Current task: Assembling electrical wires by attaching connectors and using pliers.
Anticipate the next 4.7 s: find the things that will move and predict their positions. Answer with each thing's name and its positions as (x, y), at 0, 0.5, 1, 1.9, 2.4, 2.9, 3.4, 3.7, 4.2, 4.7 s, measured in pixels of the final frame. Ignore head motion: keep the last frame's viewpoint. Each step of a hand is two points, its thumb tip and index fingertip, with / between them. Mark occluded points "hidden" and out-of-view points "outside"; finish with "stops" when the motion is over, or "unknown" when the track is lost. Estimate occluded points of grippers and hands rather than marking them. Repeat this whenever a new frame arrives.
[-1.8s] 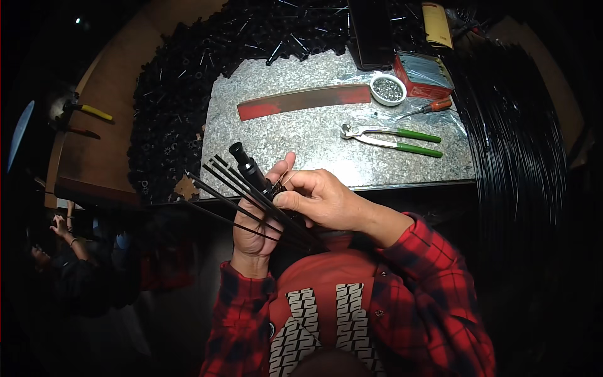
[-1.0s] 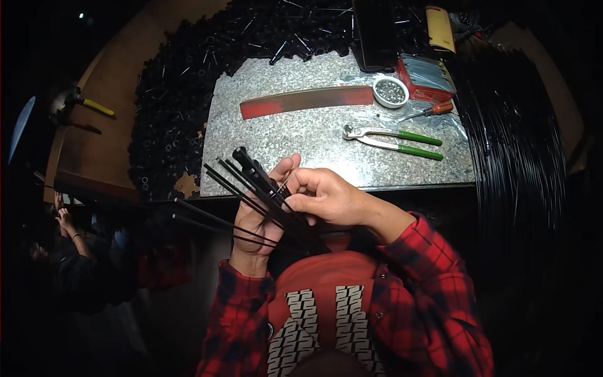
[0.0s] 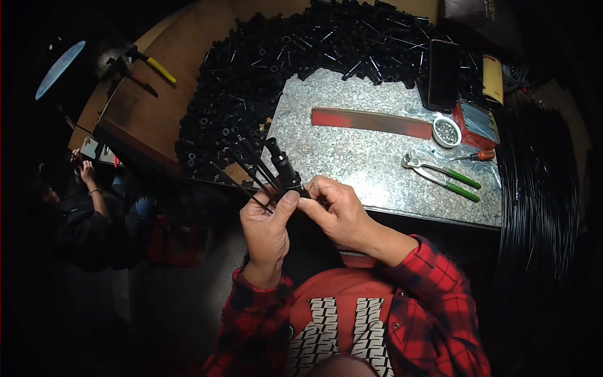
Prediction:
bundle of black rods with wired hub: (286, 187) (286, 183) (276, 192) (269, 190) (247, 192) (247, 196) (244, 199) (244, 199) (246, 202) (242, 206)
left hand: (292, 194)/(286, 184) (291, 193)/(287, 183) (291, 196)/(281, 191) (302, 196)/(243, 175) (268, 190)/(242, 174) (265, 198)/(253, 186) (270, 204)/(258, 194) (271, 208)/(256, 190) (270, 202)/(258, 194) (264, 203)/(242, 190)
right hand: (301, 202)/(315, 199) (304, 205)/(303, 174) (295, 210)/(303, 181) (281, 193)/(294, 183) (277, 201)/(281, 203) (275, 209)/(278, 209) stops

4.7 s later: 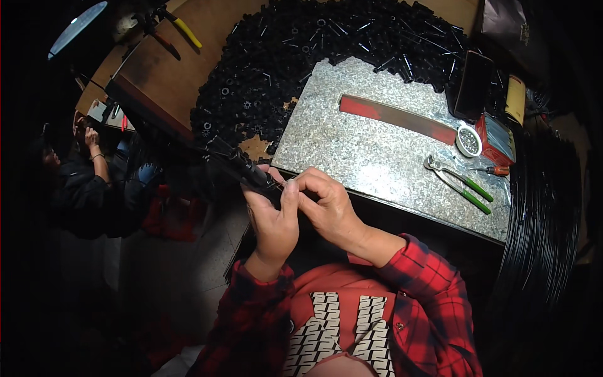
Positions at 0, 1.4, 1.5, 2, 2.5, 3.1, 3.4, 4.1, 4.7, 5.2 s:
bundle of black rods with wired hub: (264, 183) (269, 188) (274, 188) (277, 199) (282, 196) (296, 212) (303, 207) (310, 217) (306, 202) (309, 200)
green-handled pincer pliers: (458, 183) (458, 183) (458, 183) (458, 183) (456, 182) (430, 198) (409, 190) (374, 255) (368, 242) (374, 243)
left hand: (289, 183)/(266, 166) (293, 193)/(286, 183) (301, 193)/(293, 184) (308, 191)/(301, 195) (316, 191)/(307, 189) (316, 257)/(313, 186) (331, 245)/(321, 181) (334, 255)/(339, 217) (337, 243)/(337, 204) (344, 239)/(338, 204)
right hand: (294, 193)/(296, 192) (293, 201)/(307, 201) (301, 203)/(313, 200) (373, 200)/(377, 197) (455, 196)/(468, 185) (438, 213)/(450, 203) (418, 190)/(435, 175) (388, 296)/(386, 281) (381, 278)/(387, 260) (386, 269)/(390, 268)

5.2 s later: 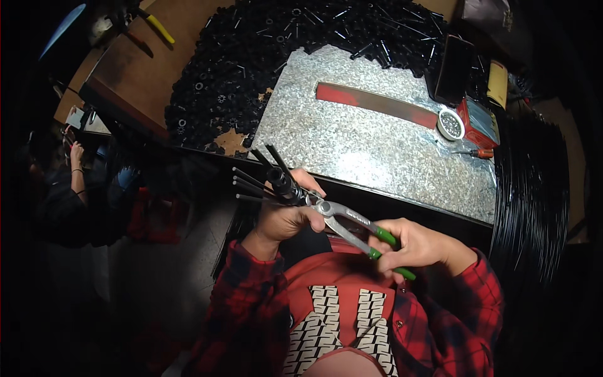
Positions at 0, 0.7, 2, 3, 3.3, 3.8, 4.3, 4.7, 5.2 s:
bundle of black rods with wired hub: (287, 191) (290, 193) (302, 196) (284, 207) (268, 208) (268, 199) (290, 207) (302, 206) (307, 215)
green-handled pincer pliers: (358, 232) (359, 209) (375, 214) (365, 217) (343, 219) (368, 184) (387, 168) (353, 194) (340, 198)
left hand: (326, 229)/(319, 193) (331, 226)/(316, 197) (345, 227)/(311, 186) (285, 243)/(299, 198) (256, 242)/(290, 202) (262, 226)/(290, 197) (326, 221)/(307, 206) (338, 203)/(323, 206) (338, 207)/(339, 200)
right hand: (373, 257)/(377, 256) (381, 229)/(379, 209) (408, 217)/(415, 210) (389, 223)/(406, 211) (360, 227)/(374, 216) (366, 208)/(385, 201) (373, 204)/(393, 194) (342, 224)/(365, 186) (342, 213)/(356, 185)

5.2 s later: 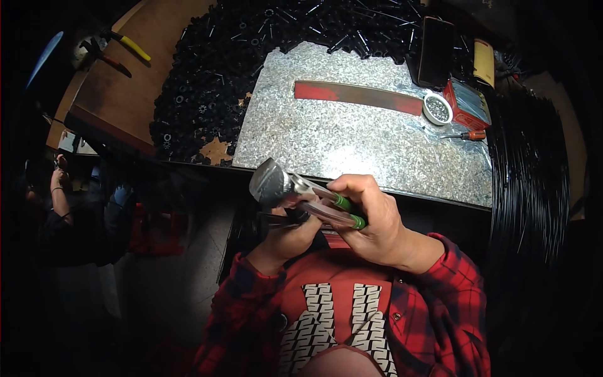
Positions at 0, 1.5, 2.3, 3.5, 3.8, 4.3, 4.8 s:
bundle of black rods with wired hub: (293, 217) (280, 202) (283, 219) (305, 195) (299, 195) (290, 191) (295, 208)
green-handled pincer pliers: (320, 199) (369, 200) (365, 237) (369, 210) (360, 213) (360, 204) (438, 90)
left hand: (325, 206)/(324, 199) (328, 222)/(296, 207) (315, 257)/(318, 208) (331, 235)/(334, 186) (330, 232)/(328, 187) (319, 212)/(317, 177) (331, 230)/(315, 184)
right hand: (328, 213)/(337, 183) (401, 183)/(415, 198) (391, 262)/(396, 238) (401, 230)/(378, 195) (390, 232)/(367, 209) (381, 219)/(379, 204) (446, 111)/(450, 109)

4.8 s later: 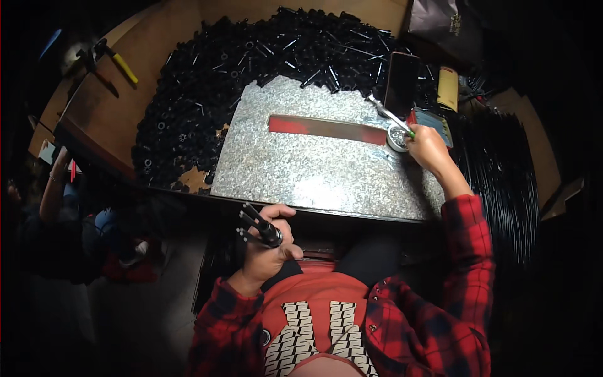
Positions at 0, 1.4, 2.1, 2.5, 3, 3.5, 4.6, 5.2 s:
bundle of black rods with wired hub: (269, 235) (282, 228) (273, 231) (268, 232) (251, 238) (237, 239) (252, 237) (251, 241)
green-handled pincer pliers: (398, 121) (336, 219) (331, 219) (327, 224) (296, 213) (296, 246) (304, 245) (308, 246)
left hand: (303, 252)/(286, 213) (314, 248)/(296, 202) (307, 253)/(286, 202) (292, 257)/(282, 206) (275, 267)/(278, 218) (258, 261)/(269, 225) (289, 259)/(280, 224) (288, 246)/(276, 237)
right hand: (406, 139)/(409, 137) (304, 229)/(305, 225) (290, 235)/(290, 232) (287, 238)/(285, 233) (279, 248)/(285, 229) (338, 250)/(305, 221) (346, 254)/(315, 218) (345, 252)/(312, 229)

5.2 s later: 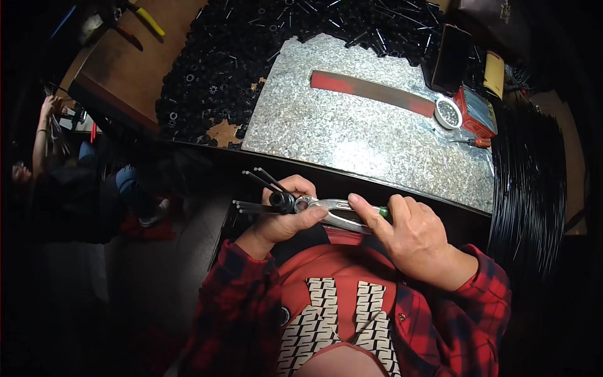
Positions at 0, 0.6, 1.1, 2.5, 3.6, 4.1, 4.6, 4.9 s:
bundle of black rods with wired hub: (285, 203) (225, 179) (413, 198) (378, 165) (395, 166) (396, 153) (381, 150) (379, 150)
green-handled pincer pliers: (354, 215) (400, 156) (400, 156) (400, 156) (400, 156) (400, 156) hidden hidden
small black plastic cap: hidden hidden hidden hidden hidden (262, 72) (360, 84) (368, 87)
left hand: (326, 212)/(313, 200) (161, 175)/(212, 149) (289, 182)/(353, 207) (378, 141)/(383, 119) (231, 114)/(226, 113) (262, 79)/(260, 71) (352, 96)/(360, 70) (362, 105)/(371, 74)
right hand: (386, 226)/(356, 196) (373, 224)/(375, 196) (459, 202)/(454, 185) (381, 160)/(405, 160) (412, 137)/(418, 127) (404, 123)/(406, 117) (387, 128)/(389, 125) (383, 129)/(385, 125)

